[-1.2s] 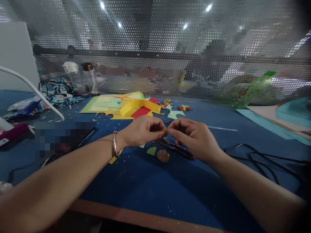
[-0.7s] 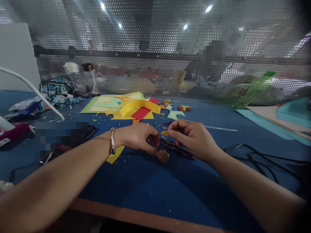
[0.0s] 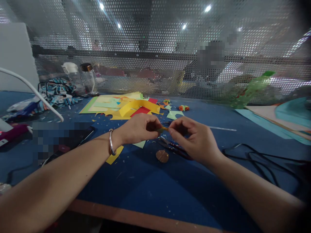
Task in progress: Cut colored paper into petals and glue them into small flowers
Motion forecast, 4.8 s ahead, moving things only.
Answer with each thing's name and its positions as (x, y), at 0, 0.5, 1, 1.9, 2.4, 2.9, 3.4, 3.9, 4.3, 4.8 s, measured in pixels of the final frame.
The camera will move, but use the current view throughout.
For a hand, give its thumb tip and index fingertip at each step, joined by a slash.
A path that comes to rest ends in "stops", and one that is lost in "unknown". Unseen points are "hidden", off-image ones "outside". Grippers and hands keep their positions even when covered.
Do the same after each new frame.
small yellow paper petal: (164, 129) (164, 130) (164, 132) (165, 128) (168, 124) (165, 126) (169, 126) (156, 118) (149, 111) (146, 108)
small green paper petal: (160, 130) (162, 130) (162, 132) (165, 124) (168, 122) (165, 125) (171, 122) (156, 113) (150, 106) (147, 104)
blue hot glue gun: hidden hidden hidden hidden hidden hidden hidden (189, 125) (183, 120) (207, 89)
left hand: (160, 136)/(161, 133) (164, 132)/(166, 128) (165, 129)/(168, 126) (166, 125)/(168, 118) (173, 128)/(161, 114) (165, 129)/(157, 117) (167, 127)/(173, 124) (154, 120)/(156, 115) (151, 112)/(150, 108) (147, 110)/(145, 106)
right hand: (170, 130)/(172, 133) (170, 130)/(170, 133) (168, 132)/(166, 131) (166, 129)/(167, 130) (171, 126)/(172, 129) (170, 126)/(170, 129) (178, 118)/(178, 124) (190, 120)/(193, 125) (187, 127)/(193, 129) (208, 97)/(202, 101)

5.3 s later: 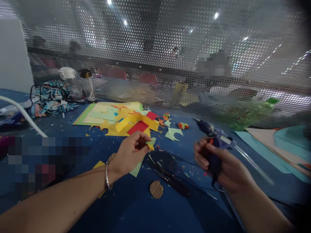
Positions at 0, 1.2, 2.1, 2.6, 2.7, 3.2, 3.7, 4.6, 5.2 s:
small yellow paper petal: (151, 147) (154, 149) (153, 149) (153, 148) (153, 148) (153, 147) (152, 146) (159, 166) (160, 169)
small green paper petal: (152, 142) (155, 143) (155, 143) (155, 142) (154, 142) (154, 141) (153, 142) (159, 164) (161, 167)
blue hot glue gun: (214, 137) (188, 156) (190, 157) (190, 157) (190, 157) (191, 156) (185, 152) (171, 156) (171, 156)
left hand: (149, 148)/(149, 142) (150, 148)/(153, 145) (151, 148)/(153, 145) (151, 148)/(152, 144) (151, 148)/(152, 144) (152, 147)/(151, 143) (154, 148)/(152, 144) (161, 172)/(161, 166) (164, 171)/(160, 166)
right hand: (205, 144)/(203, 147) (175, 160)/(176, 163) (177, 160)/(176, 163) unknown

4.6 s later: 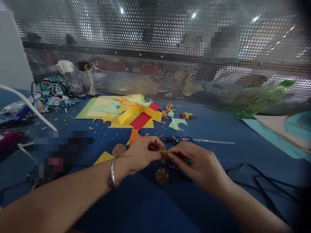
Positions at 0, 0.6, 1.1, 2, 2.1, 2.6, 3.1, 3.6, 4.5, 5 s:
small yellow paper petal: (163, 153) (164, 155) (167, 158) (170, 158) (170, 159) (169, 158) (170, 159) (173, 158) (167, 157) (164, 159)
small green paper petal: (163, 151) (165, 153) (167, 157) (170, 157) (171, 158) (169, 157) (171, 158) (173, 157) (168, 154) (166, 155)
left hand: (165, 158)/(165, 152) (168, 157)/(164, 152) (169, 162)/(167, 157) (172, 155)/(166, 151) (172, 155)/(165, 151) (172, 156)/(166, 149) (173, 162)/(170, 152) (172, 162)/(171, 148) (164, 158)/(167, 154) (164, 155)/(160, 148)
right hand: (170, 154)/(166, 157) (171, 158)/(167, 159) (173, 161)/(170, 165) (174, 165)/(170, 161) (174, 165)/(171, 163) (174, 164)/(171, 162) (176, 162)/(173, 164) (180, 160)/(177, 164) (179, 159)/(175, 161) (190, 148)/(196, 153)

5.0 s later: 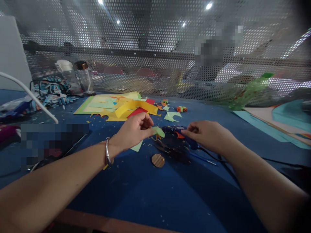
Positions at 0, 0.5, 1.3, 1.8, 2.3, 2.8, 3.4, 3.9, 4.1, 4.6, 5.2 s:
small yellow paper petal: (157, 136) (150, 119) (152, 131) (150, 127) (149, 129) (150, 131) stops
small green paper petal: (159, 131) (151, 115) (153, 127) (151, 122) (150, 124) (151, 126) stops
blue hot glue gun: (181, 132) (178, 128) (196, 108) (190, 115) (181, 123) stops
left hand: (157, 132)/(153, 127) (145, 117)/(143, 115) (151, 125)/(149, 123) (149, 121)/(146, 118) (149, 124)/(149, 122) (151, 125)/(150, 124) (149, 126)/(150, 125) stops
right hand: (182, 131)/(188, 135) (180, 134)/(185, 135) (196, 115)/(194, 120) (180, 127)/(189, 135) (173, 131)/(183, 139) (174, 133)/(179, 139) (174, 134)/(187, 143) (175, 134)/(182, 141) (175, 134)/(183, 142) (176, 134)/(183, 141) (176, 133)/(185, 141)

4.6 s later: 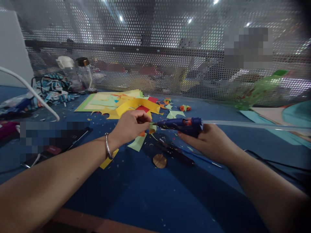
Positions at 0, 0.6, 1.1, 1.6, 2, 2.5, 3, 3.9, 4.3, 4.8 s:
small yellow paper petal: (152, 131) (151, 131) (155, 129) (158, 127) (166, 132) (164, 135) (163, 141) (156, 143) stops
small green paper petal: (153, 126) (153, 127) (156, 125) (159, 124) (167, 129) (163, 133) (163, 140) (158, 144) stops
dark scissors: (175, 154) (175, 154) (175, 154) (175, 154) (175, 154) (175, 154) (175, 154) (172, 150) (179, 152) (179, 149)
left hand: (150, 126)/(151, 125) (150, 126)/(150, 126) (151, 123)/(152, 122) (153, 122)/(151, 122) (163, 133)/(162, 131) (162, 135)/(163, 127) (160, 139)/(159, 137) (138, 133)/(139, 123) (138, 129)/(133, 117) (134, 126)/(135, 119)
right hand: (179, 134)/(187, 142) (179, 132)/(190, 142) (180, 129)/(194, 141) (183, 125)/(193, 133) (171, 133)/(171, 138) (169, 137)/(168, 142) (168, 141)/(166, 146) (172, 155)/(177, 152) (177, 155)/(187, 156) (180, 151)/(189, 154)

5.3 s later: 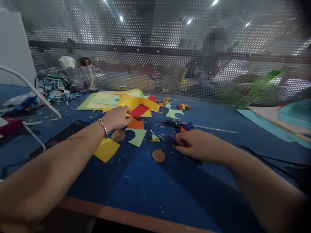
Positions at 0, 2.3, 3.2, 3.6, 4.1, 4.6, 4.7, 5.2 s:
dark scissors: (177, 143) (179, 130) (171, 128) (172, 127) (170, 129) (168, 130) (168, 130) (172, 123)
yellow paper square: (107, 150) (115, 152) (161, 142) (154, 132) stops
left hand: (132, 119)/(130, 115) (115, 142)/(114, 141) (166, 143)/(163, 140) (159, 130)/(159, 129) (158, 127)/(158, 128) (159, 129)/(158, 129) (159, 129)/(158, 129) (152, 133)/(159, 131)
right hand: (178, 147)/(187, 149) (175, 136)/(183, 136) (161, 134)/(166, 136) (163, 131)/(168, 135) (163, 131)/(169, 138) (163, 132)/(169, 140) (163, 132)/(170, 140) (164, 124)/(174, 133)

